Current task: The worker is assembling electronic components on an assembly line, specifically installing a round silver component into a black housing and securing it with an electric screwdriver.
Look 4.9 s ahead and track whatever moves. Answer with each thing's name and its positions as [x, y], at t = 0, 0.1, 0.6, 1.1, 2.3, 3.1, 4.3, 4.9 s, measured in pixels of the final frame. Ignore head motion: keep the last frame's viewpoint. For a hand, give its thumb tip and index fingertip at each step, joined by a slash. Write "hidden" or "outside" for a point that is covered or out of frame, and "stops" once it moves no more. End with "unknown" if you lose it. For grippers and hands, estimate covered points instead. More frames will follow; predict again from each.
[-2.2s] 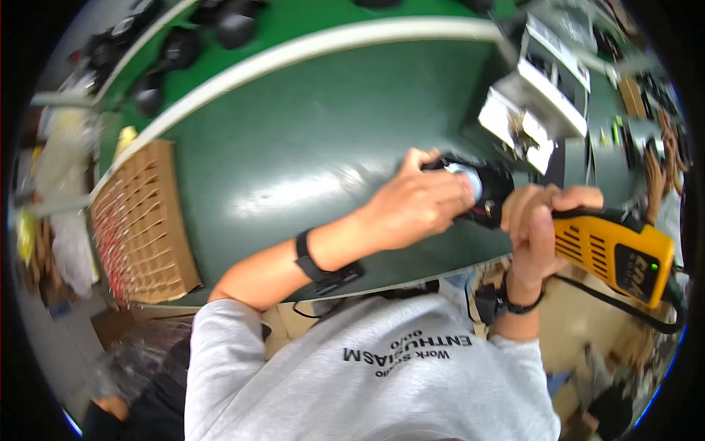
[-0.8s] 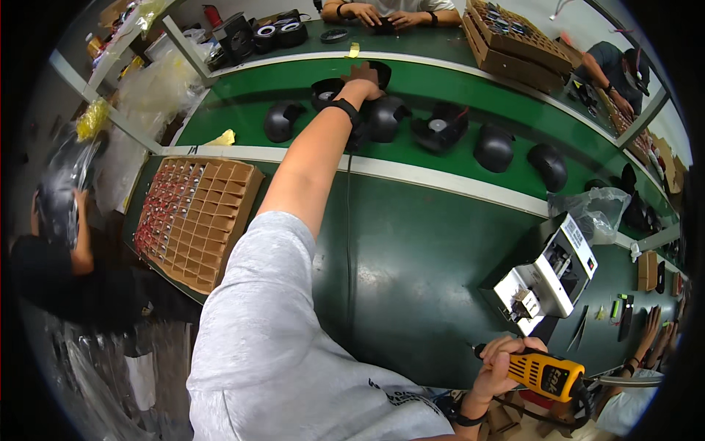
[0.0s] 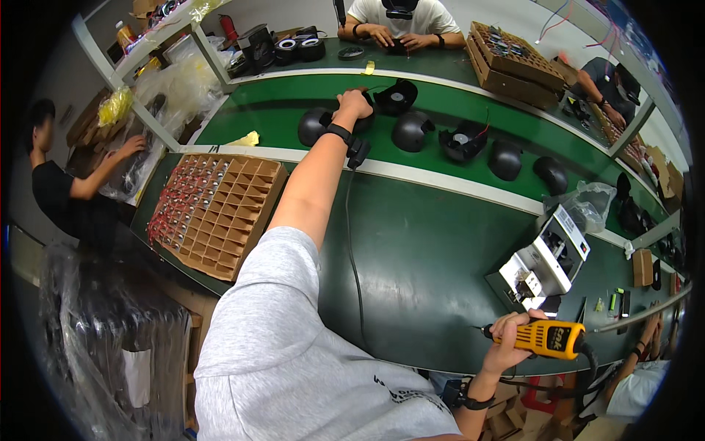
yellow electric screwdriver: [542, 337] [537, 336] [575, 255] [568, 281] [568, 281] [568, 281] [595, 299] [560, 327]
black speaker housing: [359, 109] [360, 109] [361, 125] [466, 315] [459, 321] [460, 321] [464, 322] [466, 322]
round silver speaker with red wire: hidden hidden hidden hidden [446, 332] [444, 331] [451, 333] [462, 338]
left hand: [367, 108]/[363, 90] [365, 108]/[366, 89] [367, 126]/[392, 93] [451, 320]/[493, 331] [445, 334]/[479, 292] [439, 333]/[465, 317] [442, 336]/[462, 327] [446, 337]/[466, 329]
right hand: [511, 321]/[533, 309] [507, 321]/[530, 309] [517, 303]/[545, 280] [494, 334]/[512, 317] [459, 322]/[479, 313] [463, 326]/[479, 316] [584, 274]/[589, 266] [568, 308]/[566, 283]

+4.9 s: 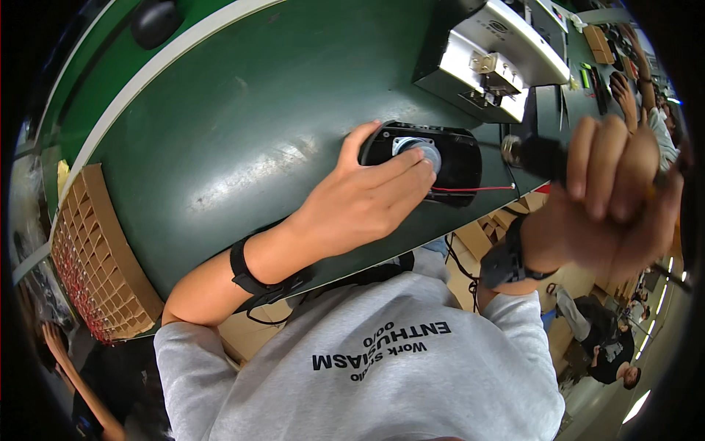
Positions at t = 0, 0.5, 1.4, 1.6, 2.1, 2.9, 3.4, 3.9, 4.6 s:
yellow electric screwdriver: [617, 176] [589, 171] hidden hidden [597, 82] [610, 128] [590, 175] [578, 167] [572, 172]
left hand: [404, 200]/[428, 178] [409, 197]/[424, 180] [398, 191]/[417, 124] [395, 191]/[416, 121] [397, 196]/[422, 159] [399, 193]/[418, 164] [408, 197]/[423, 179] stops
right hand: [648, 160]/[644, 108] [596, 161]/[608, 88] [417, 170]/[438, 153] [409, 168]/[435, 149] [414, 170]/[437, 145] [665, 122]/[649, 159] [639, 203]/[653, 135] [571, 152]/[574, 87] [545, 169]/[540, 90]

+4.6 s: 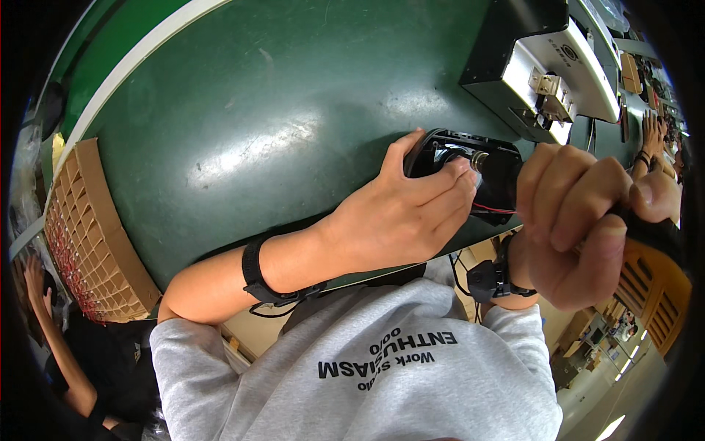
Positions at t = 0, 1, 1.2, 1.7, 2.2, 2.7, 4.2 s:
yellow electric screwdriver: [628, 248] [675, 248] [682, 196] [678, 213] [659, 238] [630, 253] hidden
black speaker housing: [463, 173] [484, 186] [495, 189] [502, 178] [500, 177] [480, 158] [449, 203]
round silver speaker with red wire: [463, 170] [452, 156] [445, 144] [445, 143] [444, 144] [444, 145] hidden
left hand: [442, 217]/[457, 192] [428, 199]/[459, 179] [422, 188]/[455, 168] [420, 188]/[451, 169] [421, 191]/[452, 170] [424, 192]/[451, 170] [429, 180]/[444, 151]

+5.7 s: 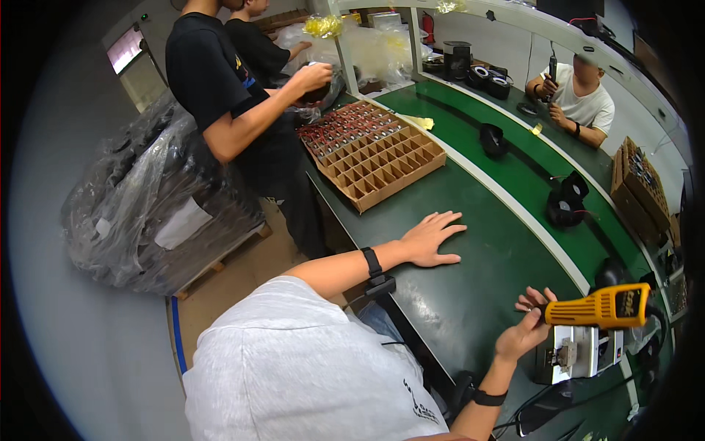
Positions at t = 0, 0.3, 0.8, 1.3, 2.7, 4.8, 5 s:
yellow electric screwdriver: [595, 309] [590, 266] [563, 217] [575, 227] [597, 257] [592, 243] [594, 246]
right hand: [544, 312]/[549, 292] [534, 264]/[538, 249] [524, 226]/[532, 220] [539, 232]/[544, 227] [559, 247]/[562, 244] [562, 239]/[566, 238] [563, 240]/[566, 238]

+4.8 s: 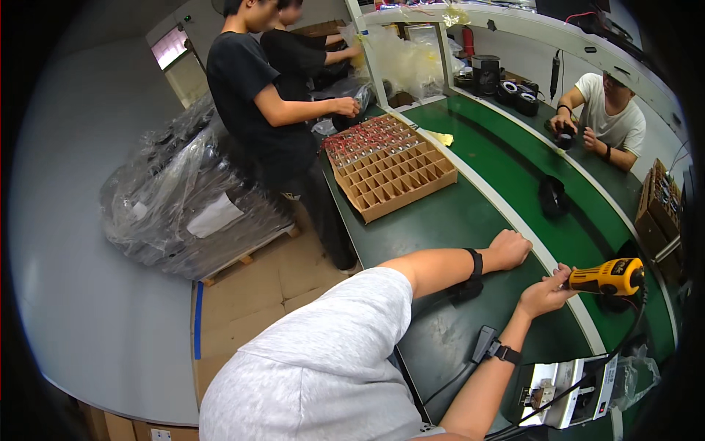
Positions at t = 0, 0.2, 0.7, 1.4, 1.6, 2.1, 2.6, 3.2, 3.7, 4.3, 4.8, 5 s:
yellow electric screwdriver: [603, 278] [604, 281] [604, 276] [603, 280] [606, 279] [605, 292] [601, 321] [616, 293] [579, 244] [612, 326] [633, 330] [634, 338]
left hand: [525, 251]/[520, 253] [527, 251]/[522, 254] [525, 248]/[520, 252] [534, 254]/[528, 257] [536, 254]/[531, 257] [536, 255]/[530, 258] [540, 257]/[529, 258] [554, 257]/[545, 257] [545, 250]/[531, 247] [568, 284]/[555, 282] [554, 269]/[554, 262] [559, 286]/[563, 266]
right hand: [568, 270]/[576, 269] [569, 270]/[576, 269] [564, 267]/[571, 263] [563, 272]/[569, 267] [567, 272]/[572, 267] [564, 279]/[569, 275] [557, 286]/[554, 284] [576, 281]/[574, 278] [554, 273]/[565, 275] [571, 294]/[569, 292] [585, 293]/[589, 283] [633, 298]/[651, 283]

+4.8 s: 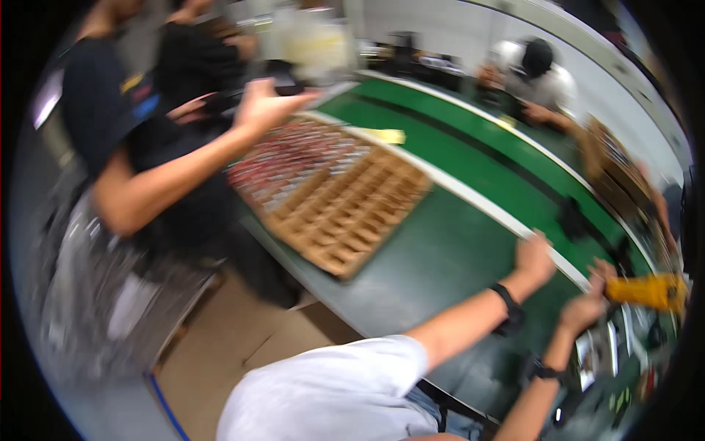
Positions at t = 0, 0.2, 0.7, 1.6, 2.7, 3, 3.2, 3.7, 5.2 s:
yellow electric screwdriver: [644, 291] [647, 297] [650, 253] [654, 257] [660, 307] [643, 253] [637, 242] [645, 278] [603, 242]
left hand: [544, 250]/[542, 244] [553, 263]/[550, 244] [558, 265]/[551, 234] [549, 256]/[538, 222] [548, 257]/[539, 226] [548, 251]/[538, 226] [542, 246]/[536, 241] [528, 252]/[526, 252] [559, 234]/[559, 252]
right hand: [599, 274]/[596, 263] [642, 271]/[649, 252] [647, 223]/[651, 219] [664, 241]/[664, 218] [638, 256]/[632, 245] [589, 249]/[594, 233] [602, 259]/[608, 236] [641, 275]/[650, 239] [608, 219]/[611, 210]

